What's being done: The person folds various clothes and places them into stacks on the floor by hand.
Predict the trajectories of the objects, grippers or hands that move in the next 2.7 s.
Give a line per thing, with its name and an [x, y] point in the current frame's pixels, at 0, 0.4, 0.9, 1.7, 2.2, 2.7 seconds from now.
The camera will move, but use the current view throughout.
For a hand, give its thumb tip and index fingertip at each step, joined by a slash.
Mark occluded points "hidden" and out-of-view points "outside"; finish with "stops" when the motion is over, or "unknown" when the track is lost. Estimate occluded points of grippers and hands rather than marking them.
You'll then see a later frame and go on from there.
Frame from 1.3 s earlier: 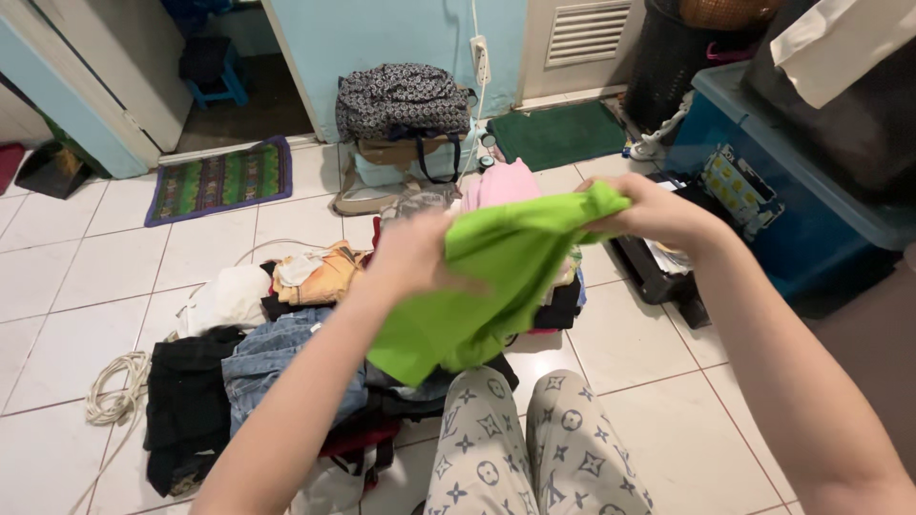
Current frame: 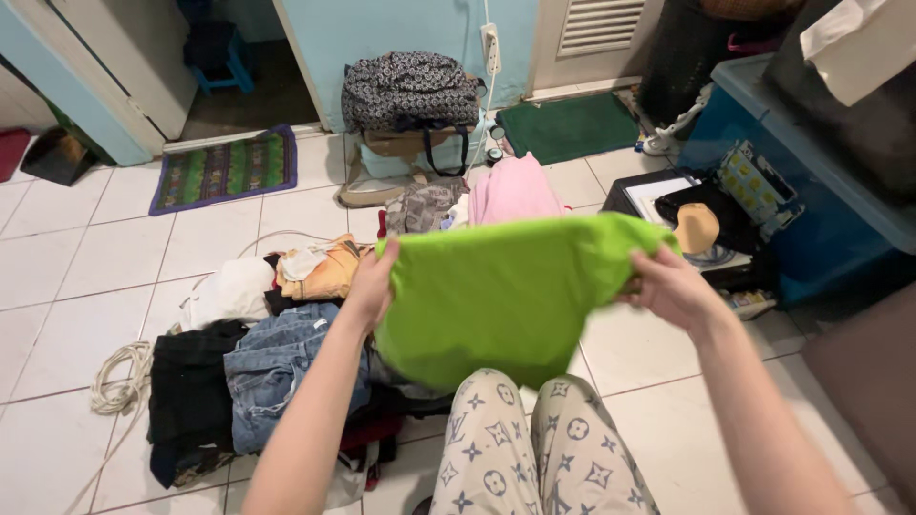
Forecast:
lime green shirt: [494, 293] [505, 227] [450, 273] [416, 280] [404, 240] [405, 323]
left hand: [394, 245]/[410, 261] [372, 178]/[389, 182] [317, 198]/[338, 204] [387, 239]/[393, 193] [355, 287]/[354, 254] [431, 333]/[418, 295]
right hand: [636, 250]/[620, 247] [629, 155]/[636, 121] [546, 191]/[567, 178] [483, 257]/[481, 221] [470, 266]/[467, 240] [440, 344]/[440, 299]

